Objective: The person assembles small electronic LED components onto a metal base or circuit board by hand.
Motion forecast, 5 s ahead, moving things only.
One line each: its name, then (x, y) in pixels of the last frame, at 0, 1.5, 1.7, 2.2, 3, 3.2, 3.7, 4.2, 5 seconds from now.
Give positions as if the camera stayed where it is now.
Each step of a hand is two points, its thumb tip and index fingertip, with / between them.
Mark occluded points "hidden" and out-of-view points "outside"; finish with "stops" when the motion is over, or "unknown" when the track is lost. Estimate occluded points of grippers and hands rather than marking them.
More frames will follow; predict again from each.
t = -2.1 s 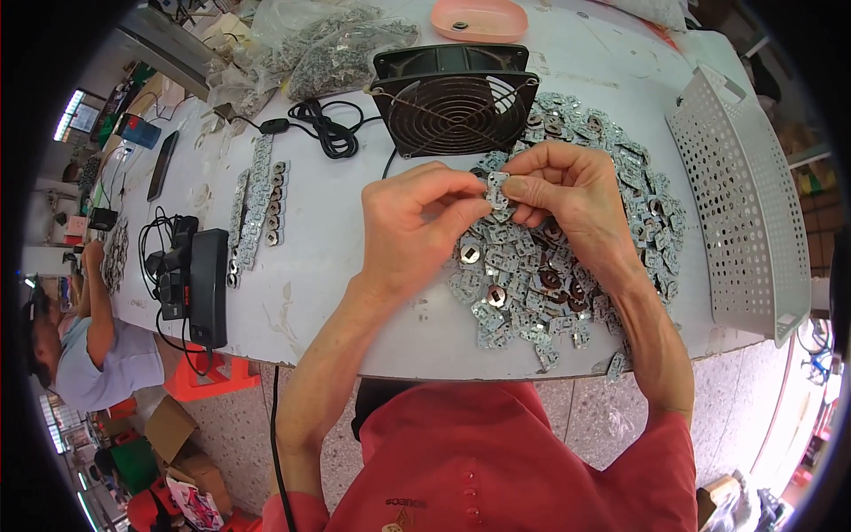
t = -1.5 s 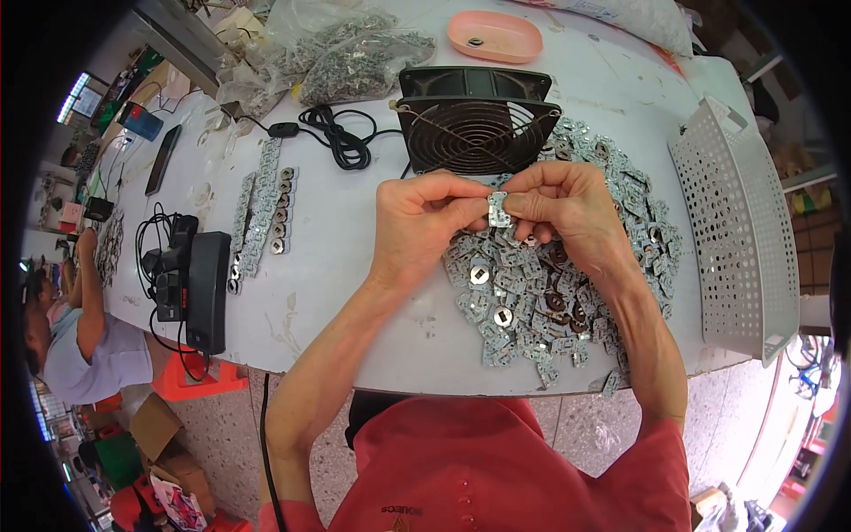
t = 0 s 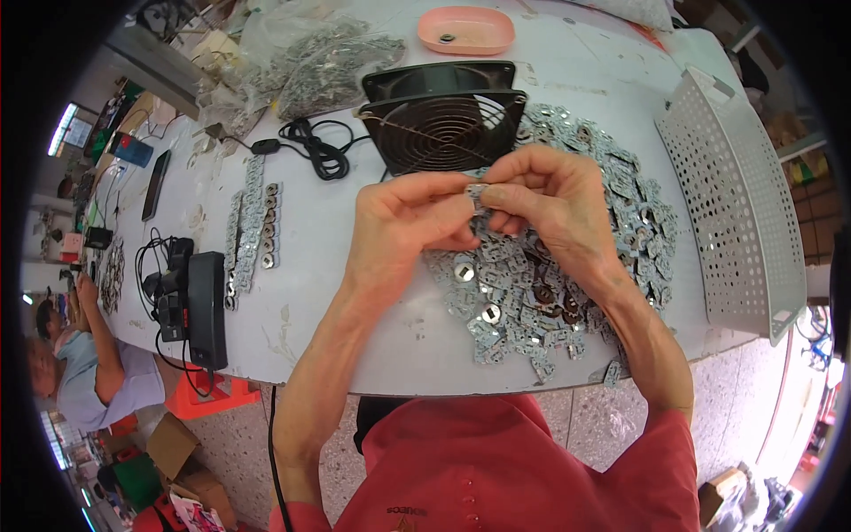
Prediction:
silver coin cell battery: hidden (584, 102) (582, 105) (587, 105) (622, 100) (625, 99) (639, 111) hidden hidden
pile of small silver circuit boards: (558, 253) (549, 236) (550, 243) (568, 250) (570, 251) (570, 251) (570, 251) (570, 251) hidden
left hand: (463, 201)/(472, 192) (574, 383)/(599, 346) (580, 366)/(605, 327) (592, 394)/(618, 359) (604, 385)/(611, 372) (604, 390)/(604, 379) (600, 399)/(599, 388) (590, 360)/(604, 356) (536, 324)/(546, 297)
right hand: (493, 187)/(491, 186) (598, 105)/(588, 107) (597, 103)/(588, 109) (602, 105)/(591, 113) (632, 104)/(622, 92) (636, 102)/(625, 92) (644, 112)/(638, 111) (732, 281)/(727, 276) (545, 336)/(540, 334)

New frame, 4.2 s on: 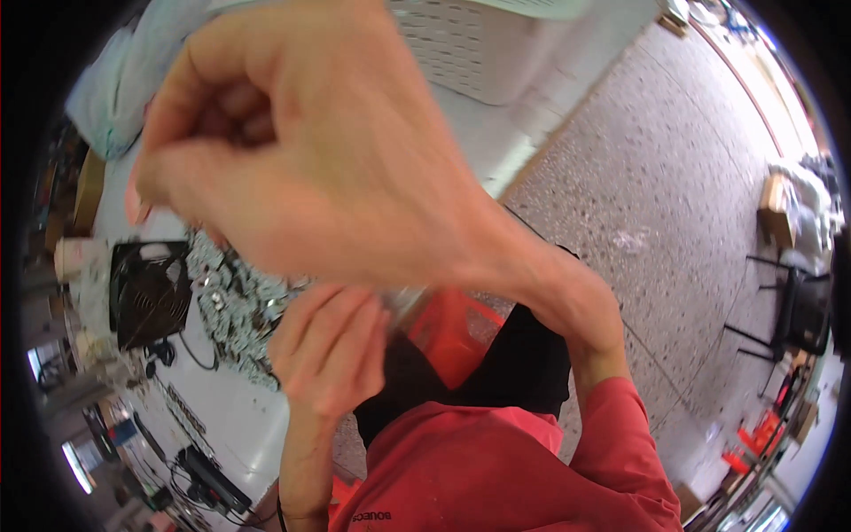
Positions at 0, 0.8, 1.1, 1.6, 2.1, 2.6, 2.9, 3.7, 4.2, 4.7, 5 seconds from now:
left hand: (372, 313)/(370, 302) (409, 274)/(389, 248) (413, 274)/(393, 254) (404, 286)/(374, 271) (403, 278)/(373, 275) stops
right hand: (212, 155)/(206, 165) (486, 243)/(483, 245) (499, 272)/(501, 277) (496, 264)/(500, 271) (468, 266)/(476, 277) (494, 260)/(492, 269) (492, 259)/(491, 270) (491, 261)/(493, 270) (486, 268)/(490, 275) (481, 265)/(482, 273) (461, 268)/(462, 274)

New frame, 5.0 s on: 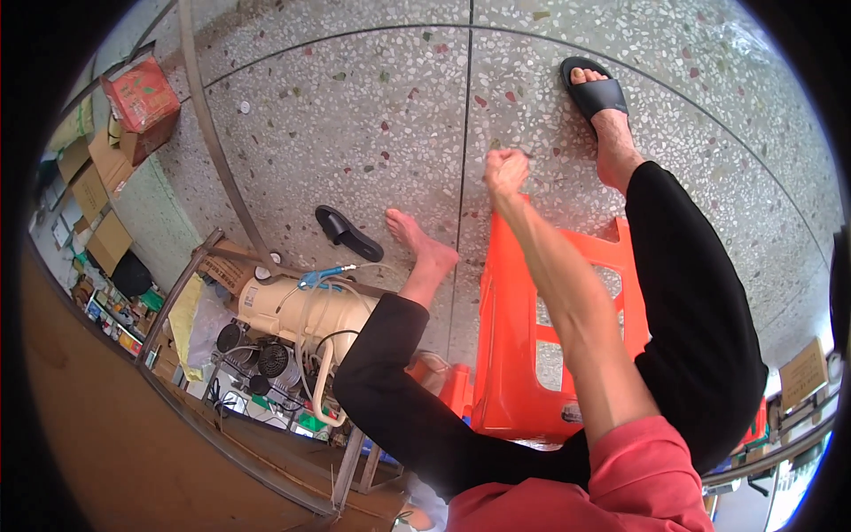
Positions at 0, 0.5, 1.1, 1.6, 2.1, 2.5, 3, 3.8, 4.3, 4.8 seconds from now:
silver coin cell battery: hidden hidden hidden (104, 488) (105, 449) hidden hidden outside outside outside
left hand: (432, 213)/(394, 221) outside outside outside outside outside outside outside outside outside
right hand: (493, 152)/(501, 157) (457, 129)/(456, 133) unknown

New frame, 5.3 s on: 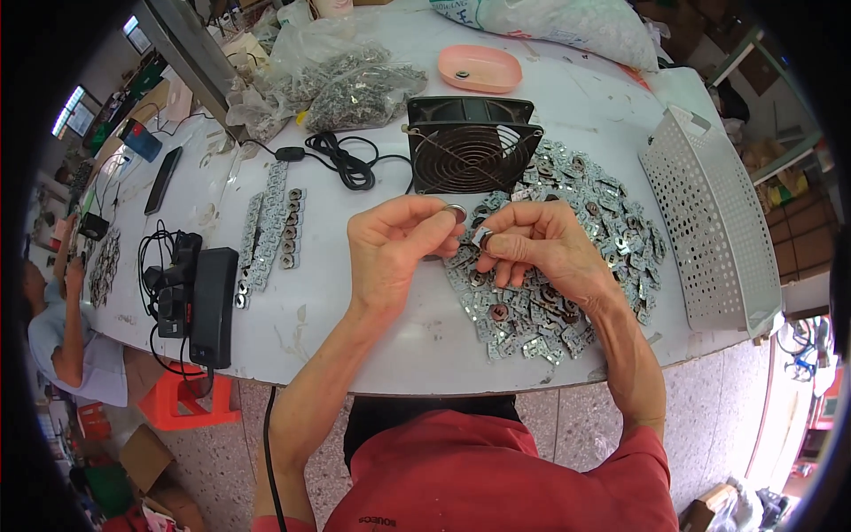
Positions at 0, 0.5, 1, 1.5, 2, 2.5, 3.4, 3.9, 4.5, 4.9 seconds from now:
silver coin cell battery: (455, 214) (472, 225) (479, 224) (480, 231) (485, 219) (482, 224) (491, 225) (485, 226) (478, 240) hidden
small silver LED circuit board: (483, 239) (471, 249) (470, 251) (454, 222) (467, 226) (461, 228) (470, 235) (453, 232) (461, 239) (470, 246)
left hand: (446, 217)/(451, 208) (461, 229)/(468, 219) (460, 233)/(466, 223) (441, 210)/(454, 199) (459, 232)/(471, 205) (439, 222)/(463, 206) (456, 226)/(472, 213) (448, 223)/(459, 208) (457, 239)/(460, 221) (464, 248)/(467, 230)
right hand: (493, 243)/(485, 242) (477, 249)/(482, 217) (486, 224)/(483, 221) (487, 229)/(483, 228) (497, 218)/(486, 207) (490, 229)/(479, 208) (490, 230)/(486, 216) (492, 228)/(489, 214) (483, 245)/(478, 229) (480, 251)/(476, 239)

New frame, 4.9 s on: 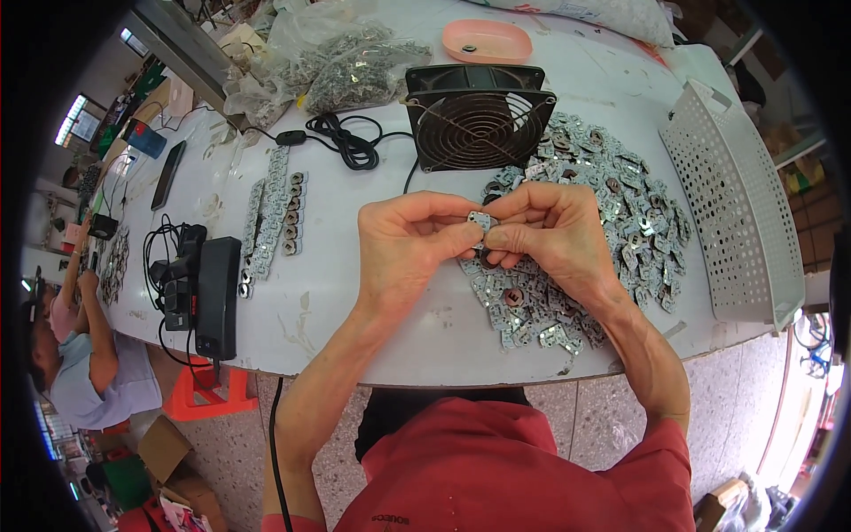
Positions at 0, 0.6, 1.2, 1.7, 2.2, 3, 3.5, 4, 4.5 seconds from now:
small silver LED circuit board: (480, 226) (486, 226) (487, 220) (480, 200) (480, 192) (484, 196) (491, 205) (504, 206) (470, 223)
left hand: (474, 229)/(477, 208) (477, 226)/(476, 206) (471, 215)/(477, 200) (463, 193)/(470, 184) (463, 188)/(469, 177) (466, 192)/(472, 182) (471, 199)/(480, 196) (487, 213)/(488, 203) (467, 234)/(465, 218)
right hand: (491, 231)/(487, 218) (498, 227)/(490, 213) (497, 218)/(491, 206) (490, 199)/(484, 187) (490, 194)/(486, 182) (494, 194)/(492, 183) (504, 205)/(504, 197) (516, 210)/(521, 206) (560, 164)/(562, 167)

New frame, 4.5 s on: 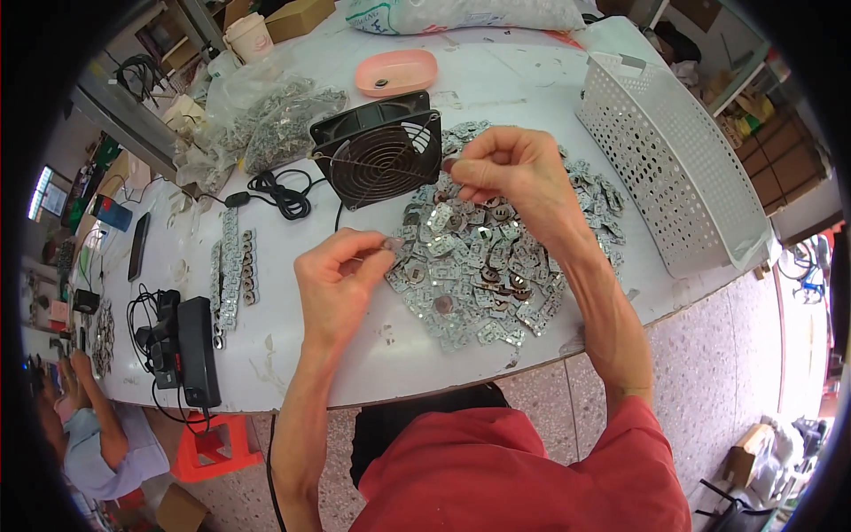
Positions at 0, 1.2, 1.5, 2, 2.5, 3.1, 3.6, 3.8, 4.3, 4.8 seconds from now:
silver coin cell battery: (449, 166) (506, 107) (493, 112) (491, 111) (492, 113) (493, 113) (498, 110) (496, 111) (506, 101) (527, 91)
pile of small silver circuit boards: (503, 246) (530, 218) (524, 222) (523, 224) (527, 225) (526, 226) (526, 226) (526, 226) (532, 225) (539, 208)
left hand: (392, 257)/(389, 243) (513, 264)/(490, 200) (413, 235)/(419, 201) (409, 233)/(433, 199) (480, 238)/(510, 221) (422, 220)/(438, 199) (446, 239)/(461, 204) (405, 285)/(406, 259) (511, 303)/(498, 245) (569, 325)/(582, 261)
right hand: (457, 173)/(463, 175) (509, 113)/(512, 114) (498, 119)/(502, 121) (497, 121)/(499, 120) (497, 120)/(499, 121) (495, 123)/(500, 123) (504, 117)/(508, 119) (500, 119)/(503, 119) (509, 109)/(515, 112) (529, 97)/(532, 100)

